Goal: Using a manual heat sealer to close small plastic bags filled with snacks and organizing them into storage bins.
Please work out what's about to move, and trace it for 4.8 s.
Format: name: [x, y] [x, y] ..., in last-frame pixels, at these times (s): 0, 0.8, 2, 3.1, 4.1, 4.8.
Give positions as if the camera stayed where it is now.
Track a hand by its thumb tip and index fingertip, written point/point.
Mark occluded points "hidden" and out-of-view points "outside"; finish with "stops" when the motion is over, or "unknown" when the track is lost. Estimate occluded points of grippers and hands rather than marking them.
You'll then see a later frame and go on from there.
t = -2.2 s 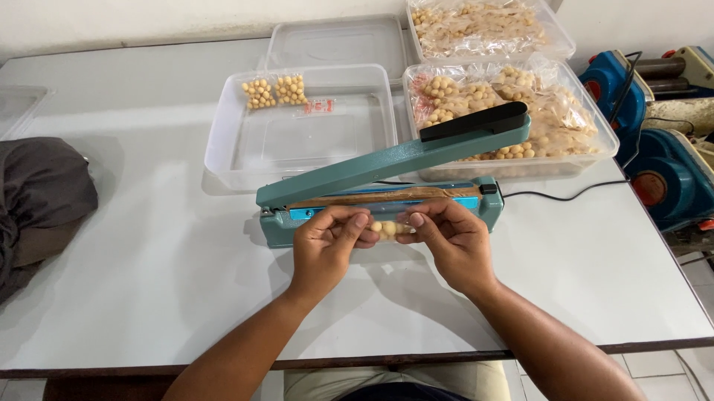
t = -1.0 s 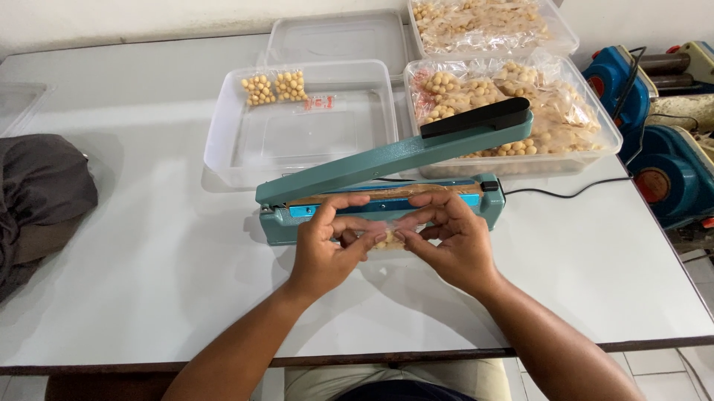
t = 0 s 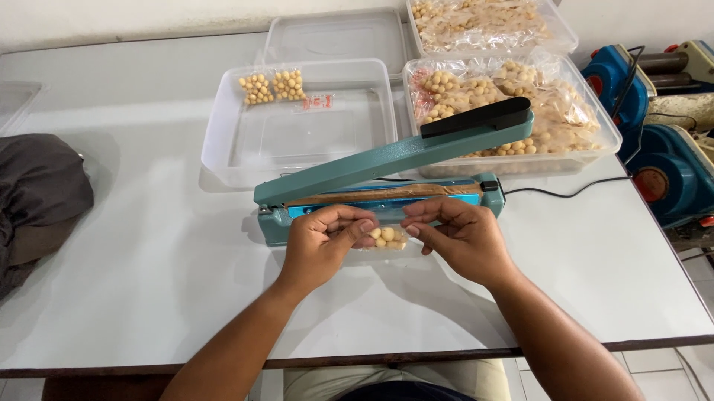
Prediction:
left hand: [370, 221]/[373, 216] [362, 217]/[367, 220] [391, 244]/[383, 233] [394, 247]/[390, 228] [377, 229]/[382, 224] [366, 222]/[369, 226]
right hand: [410, 232]/[409, 214] [410, 221]/[407, 220] [414, 217]/[410, 215] [395, 258]/[400, 231] [399, 237]/[400, 225] [410, 219]/[409, 225]

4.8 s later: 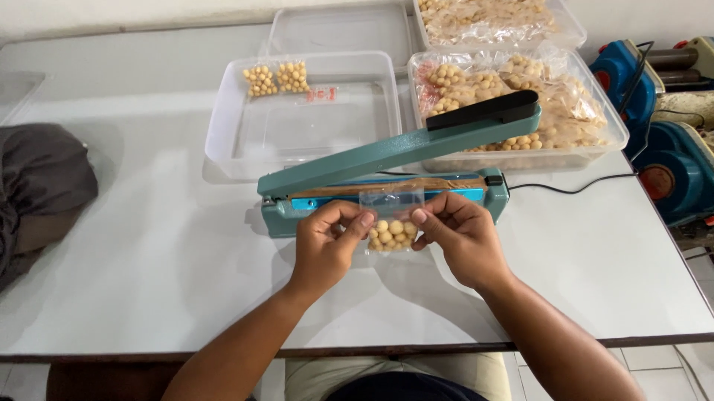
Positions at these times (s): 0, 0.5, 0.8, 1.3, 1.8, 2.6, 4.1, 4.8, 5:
small clear bag of round snacks: [392, 231] [390, 227] [392, 222] [389, 230] [379, 232] [356, 230] [347, 217] [343, 213] [343, 213]
left hand: [369, 214]/[372, 219] [364, 207]/[368, 206] [368, 209]/[371, 207] [363, 209]/[366, 213] [381, 269]/[362, 223] [360, 247]/[352, 237] [350, 229]/[344, 229] [347, 224]/[346, 228] [344, 228]/[347, 224]
right hand: [413, 212]/[413, 218] [412, 213]/[410, 212] [416, 211]/[415, 208] [417, 208]/[415, 213] [408, 210]/[406, 219] [383, 227]/[394, 215] [369, 241]/[383, 227] [381, 258]/[386, 235] [415, 219]/[430, 185]

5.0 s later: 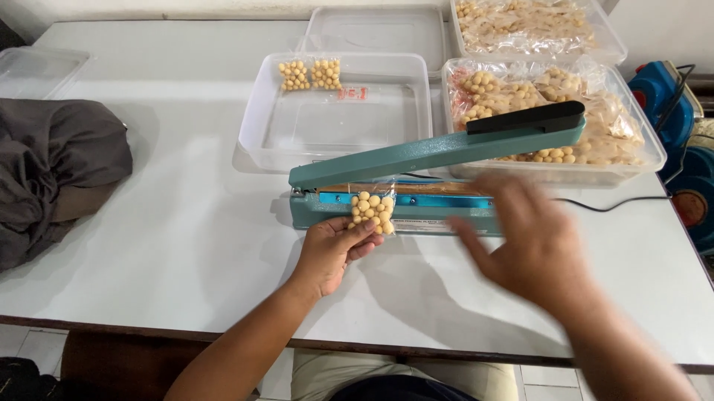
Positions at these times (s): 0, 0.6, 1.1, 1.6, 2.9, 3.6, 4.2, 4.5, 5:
teal heat sealer with black-handled lever: [435, 151] [440, 159] [433, 170] [430, 175] [426, 181] stops
left hand: [372, 223]/[374, 221] [370, 221]/[371, 218] [370, 219]/[371, 217] [370, 219]/[371, 216] [385, 259]/[370, 165] [387, 262]/[371, 165] [383, 235]/[372, 164] [384, 241]/[374, 165] [391, 241]/[373, 165]
right hand: [452, 218]/[471, 186] [462, 186]/[504, 109] [461, 198]/[500, 131] [460, 207]/[502, 140] [453, 223]/[489, 144] [451, 228]/[488, 148] [469, 205]/[490, 148] [468, 202]/[494, 147] [456, 209]/[499, 147]

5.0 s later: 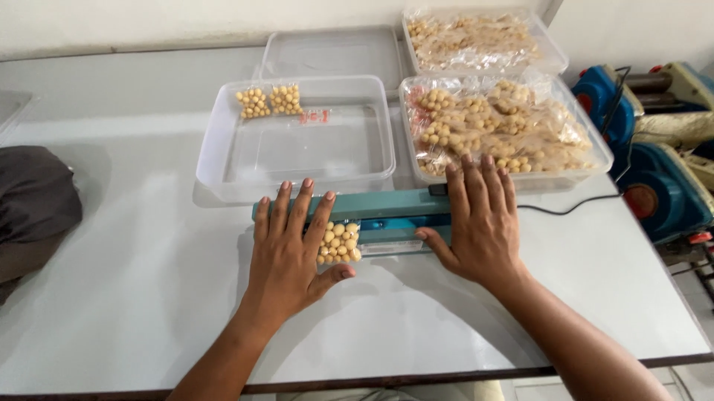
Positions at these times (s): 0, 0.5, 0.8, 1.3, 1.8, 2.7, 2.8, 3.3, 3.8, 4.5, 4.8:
small clear bag of round snacks: [338, 242] [338, 242] [338, 242] [338, 242] [336, 239] [336, 230] [336, 229] [327, 223] [326, 225] [353, 257] [364, 258]
teal heat sealer with black-handled lever: [384, 204] [385, 205] [386, 205] [389, 198] [390, 179] stops
left hand: [355, 272]/[331, 195] [362, 268]/[328, 195] [370, 276]/[328, 196] [359, 275]/[319, 235] [332, 258]/[300, 279] [326, 234]/[339, 271] [324, 234]/[336, 269] [317, 233]/[330, 267] [314, 241]/[328, 271] [350, 288]/[334, 276] [356, 293]/[342, 248]
right hand: [417, 231]/[452, 166] [414, 238]/[451, 168] [412, 240]/[451, 173] [423, 221]/[454, 153] [418, 185]/[445, 123] [341, 237]/[343, 263] [342, 235]/[344, 260] [331, 236]/[342, 255] [333, 241]/[343, 260] [361, 282]/[368, 265] [367, 277]/[367, 263]

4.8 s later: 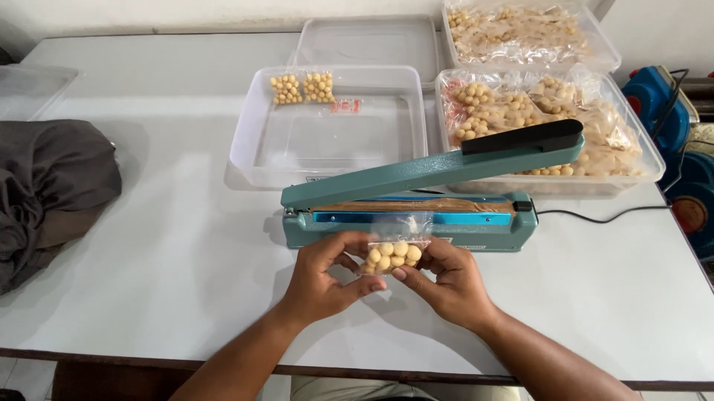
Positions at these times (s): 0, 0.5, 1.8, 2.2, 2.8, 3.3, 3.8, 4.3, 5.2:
small clear bag of round snacks: [394, 253] [389, 253] [375, 256] [367, 259] [349, 94] [312, 168] [339, 157] [351, 82] [354, 86]
left hand: [386, 287]/[374, 241] [381, 267]/[373, 256] [380, 289]/[372, 246] [380, 280]/[364, 254] [290, 160]/[275, 141] [332, 171]/[308, 137] [337, 119]/[337, 123] [342, 54]/[346, 60] [344, 67]/[342, 68]
right hand: [397, 272]/[397, 258] [398, 271]/[406, 259] [427, 241]/[427, 241] [408, 259]/[413, 259] [340, 49]/[342, 57] [323, 132]/[330, 133] [425, 290]/[424, 272] [425, 281]/[423, 281] [422, 292]/[423, 285]

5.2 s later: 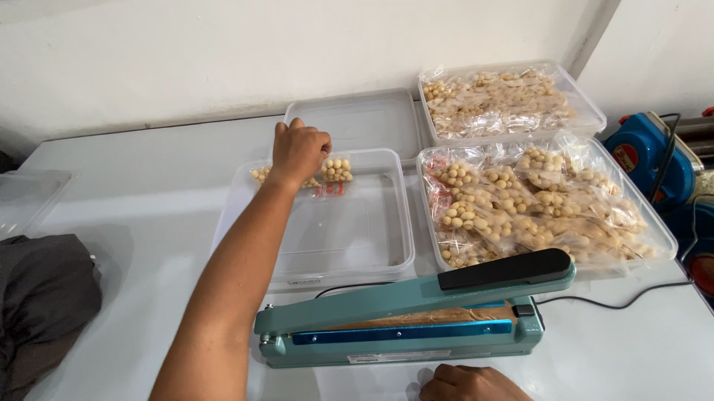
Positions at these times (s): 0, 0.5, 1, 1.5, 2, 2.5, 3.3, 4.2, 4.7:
small clear bag of round snacks: [544, 165] [544, 165] [544, 165] [544, 165] [544, 165] [542, 161] [561, 112] [401, 383] [398, 364]
left hand: [323, 154]/[322, 156] [319, 153]/[323, 161] [316, 153]/[320, 155] [339, 162]/[345, 135] outside outside outside/[404, 394] outside/[404, 400] outside/[402, 377]
right hand: outside outside/[420, 399] outside/[427, 400] outside outside [537, 169]/[544, 154] [603, 73]/[590, 84] outside/[410, 354] outside/[423, 394]

